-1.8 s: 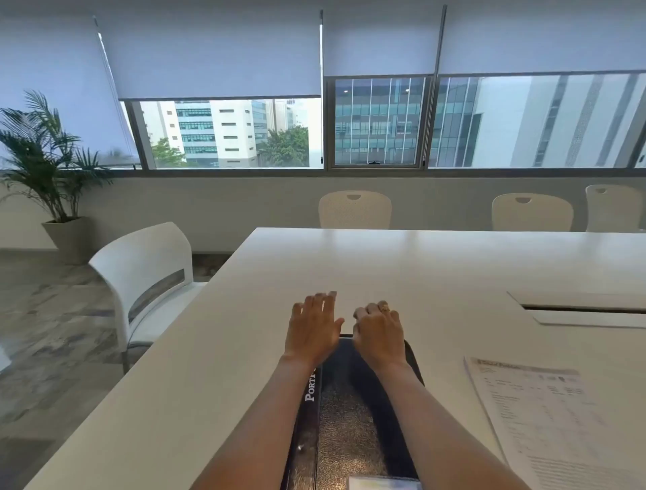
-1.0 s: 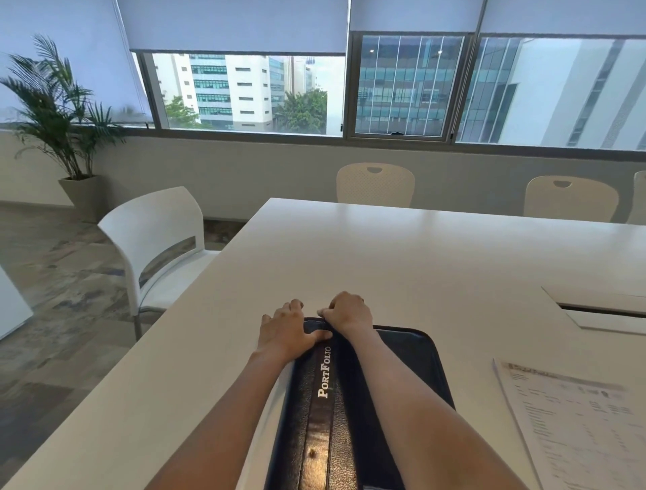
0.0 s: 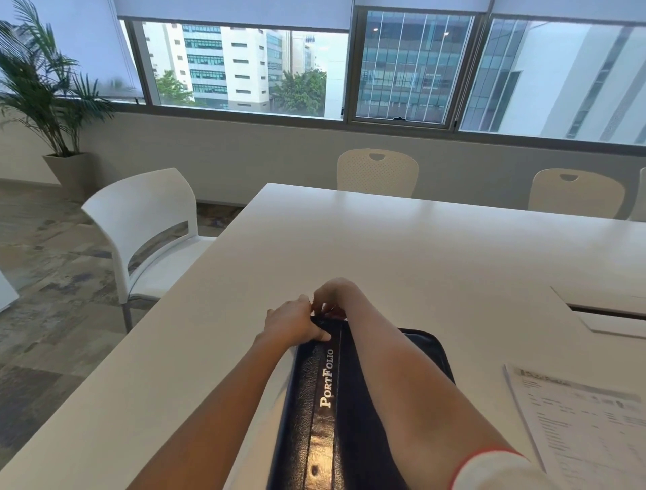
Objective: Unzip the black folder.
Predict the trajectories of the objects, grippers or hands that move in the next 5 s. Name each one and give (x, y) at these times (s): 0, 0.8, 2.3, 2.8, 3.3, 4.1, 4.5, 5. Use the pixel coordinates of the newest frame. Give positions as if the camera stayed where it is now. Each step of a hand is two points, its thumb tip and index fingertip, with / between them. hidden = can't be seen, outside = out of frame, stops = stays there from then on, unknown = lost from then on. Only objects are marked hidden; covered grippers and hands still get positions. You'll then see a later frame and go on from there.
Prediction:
black zippered portfolio folder: (353, 416) (362, 412) (375, 427) (380, 432) (381, 436) (375, 451) (375, 453) (376, 459)
left hand: (326, 333)/(309, 310) (317, 311)/(319, 310) (394, 326)/(392, 323) (419, 328)/(418, 323) (422, 332)/(418, 323) (465, 426)/(465, 401) (487, 468)/(494, 454) outside
right hand: (318, 315)/(318, 320) (336, 313)/(339, 316) (449, 353)/(439, 344) (459, 368)/(453, 367) (476, 430)/(469, 427) outside outside outside

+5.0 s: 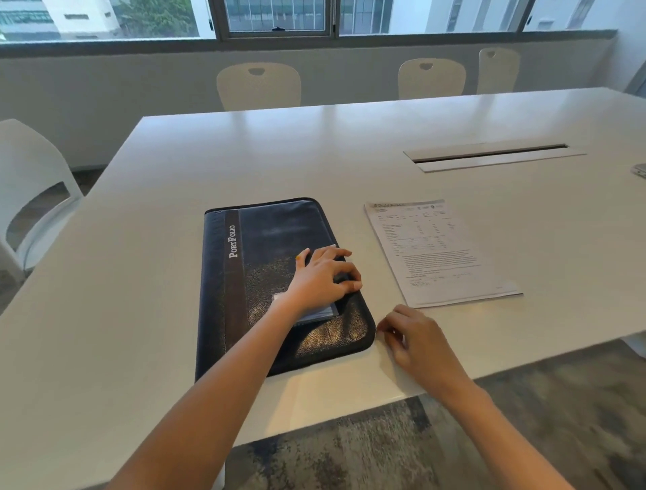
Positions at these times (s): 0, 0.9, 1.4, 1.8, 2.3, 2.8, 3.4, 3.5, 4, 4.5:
left hand: (359, 282)/(360, 283) (358, 368)/(362, 347) (355, 353)/(365, 355) (329, 366)/(343, 363) (336, 361)/(348, 362) (315, 369)/(325, 371) (215, 401)/(236, 388) (209, 398)/(226, 391) (186, 432)/(209, 410) (328, 362)/(304, 293)
right hand: (380, 335)/(378, 335) (364, 317)/(347, 297) (349, 315)/(326, 297) (343, 315)/(325, 299) (352, 359)/(332, 324) (366, 339)/(344, 320) (371, 339)/(349, 320) (371, 339)/(349, 320) (365, 355)/(347, 325) (350, 285)/(356, 274)

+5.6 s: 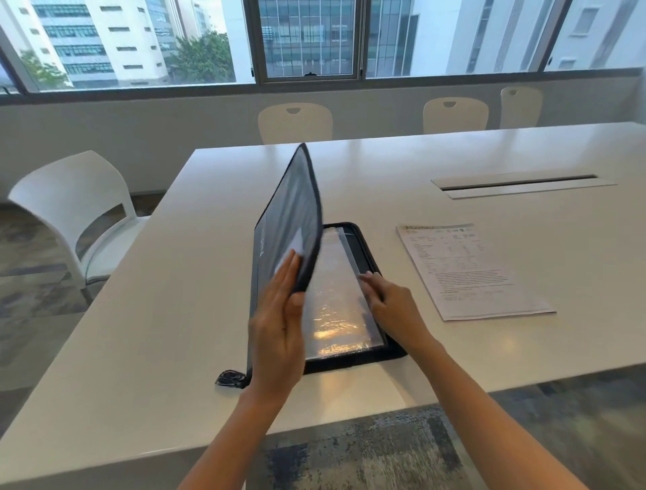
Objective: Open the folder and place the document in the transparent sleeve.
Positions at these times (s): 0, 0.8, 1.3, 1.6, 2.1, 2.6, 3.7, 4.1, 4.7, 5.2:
black zippered portfolio folder: (318, 288) (249, 300) (244, 294) stops
printed paper document: (464, 269) (464, 269) (464, 269) (464, 269) (464, 269) (457, 271) (480, 230) (498, 185) (482, 187) (475, 189)
left hand: (296, 289)/(291, 259) (100, 344)/(24, 343) (212, 327)/(190, 286) (311, 313)/(289, 278) (345, 321)/(321, 285) (437, 280)/(402, 254) (436, 215)/(433, 220) (444, 184)/(448, 176) (437, 204)/(446, 191) (430, 199)/(444, 187)
right hand: (363, 286)/(358, 276) (336, 308)/(333, 285) (336, 308)/(331, 286) (334, 309)/(331, 286) (354, 285)/(350, 270) (470, 252)/(496, 246) (510, 220)/(499, 211) (529, 186)/(523, 171) (501, 215)/(497, 200) (501, 215)/(491, 206)

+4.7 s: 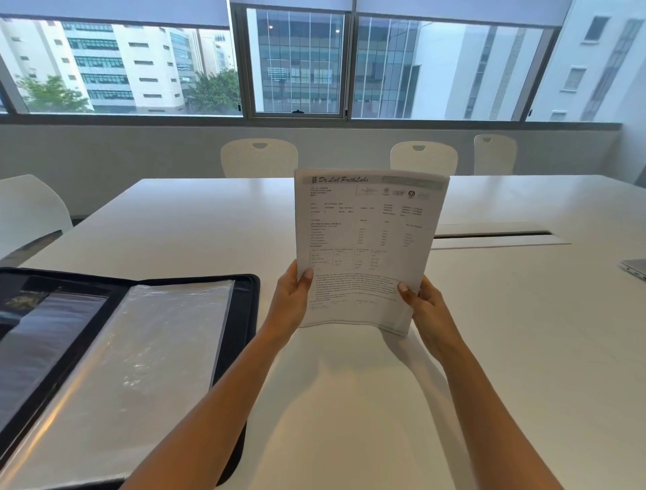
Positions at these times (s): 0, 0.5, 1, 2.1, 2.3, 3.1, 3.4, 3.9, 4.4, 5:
black zippered portfolio folder: (73, 364) (73, 364) (73, 364) (77, 370) (71, 370) (132, 324) (153, 314) (160, 314) stops
printed paper document: (363, 253) (359, 253) (335, 244) (349, 252) (348, 258) (327, 263) (328, 264) (328, 273) (294, 295) (314, 284)
left hand: (315, 269)/(324, 254) (312, 261)/(325, 248) (307, 273)/(308, 257) (270, 299)/(236, 285) (266, 305)/(246, 289) (270, 363)/(281, 335) (248, 398)/(271, 368) (199, 374)/(221, 350) (220, 284)/(233, 285) (236, 296)/(240, 295)
right hand: (396, 284)/(394, 265) (397, 284)/(390, 271) (367, 277)/(371, 260) (369, 288)/(372, 273) (368, 293)/(372, 280) (348, 296)/(353, 285) (351, 299)/(355, 284) (356, 307)/(359, 292) (344, 315)/(341, 296) (379, 300)/(370, 292)

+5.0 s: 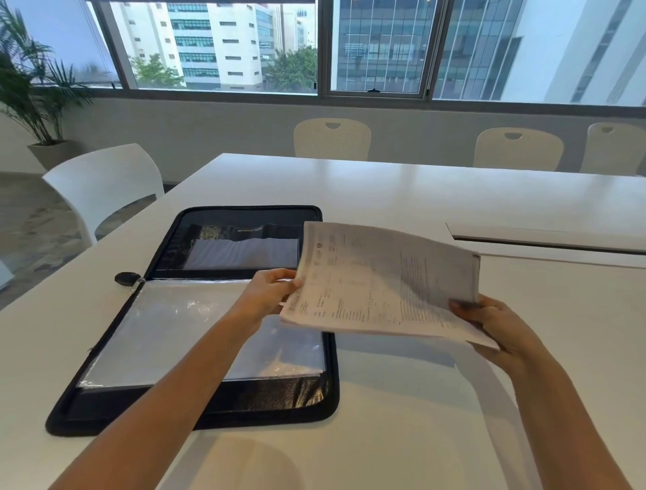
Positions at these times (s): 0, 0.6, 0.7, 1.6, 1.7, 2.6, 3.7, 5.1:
printed paper document: (386, 283) (442, 273) (439, 275) (400, 288) (395, 297) (394, 336) (377, 317) (288, 325)
left hand: (302, 281)/(305, 280) (303, 325)/(296, 306) (297, 317)/(293, 308) (301, 309)/(298, 310) (302, 308)/(298, 311) (306, 284)/(302, 285) (328, 318)/(314, 298) (326, 362)/(315, 329)
right hand: (454, 310)/(444, 299) (493, 310)/(488, 295) (490, 311)/(486, 296) (451, 305)/(442, 288) (449, 312)/(439, 294) (453, 373)/(444, 355) (437, 329)/(428, 314) (353, 321)/(351, 314)

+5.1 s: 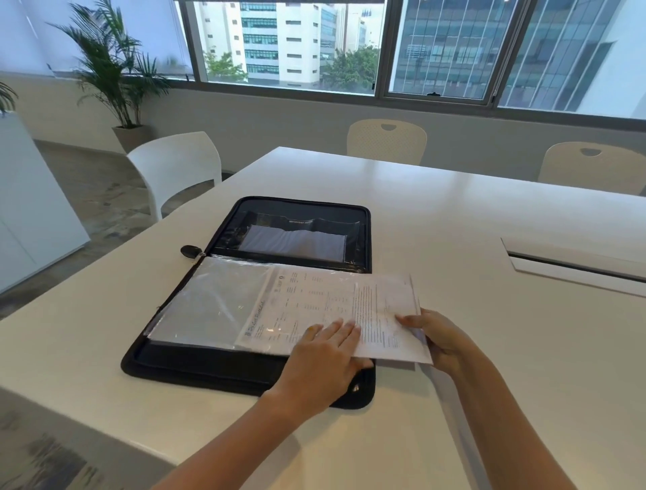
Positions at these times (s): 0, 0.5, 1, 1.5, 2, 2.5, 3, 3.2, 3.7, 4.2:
printed paper document: (333, 313) (329, 314) (267, 306) (242, 301) (231, 299) stops
left hand: (365, 354)/(357, 322) (337, 328)/(324, 293) (340, 334)/(324, 298) (340, 333)/(326, 296) (338, 332)/(325, 295) (341, 334)/(326, 297) (268, 266)/(266, 256) (221, 238)/(212, 239) (213, 234)/(203, 242) (196, 246)/(186, 250)
right hand: (394, 321)/(392, 314) (408, 312)/(400, 306) (366, 311)/(358, 310) (355, 308)/(354, 302) (338, 305)/(336, 303) (342, 307)/(348, 306) (367, 336)/(378, 337) (359, 366)/(373, 372) (391, 358)/(396, 360) (368, 361)/(369, 359)

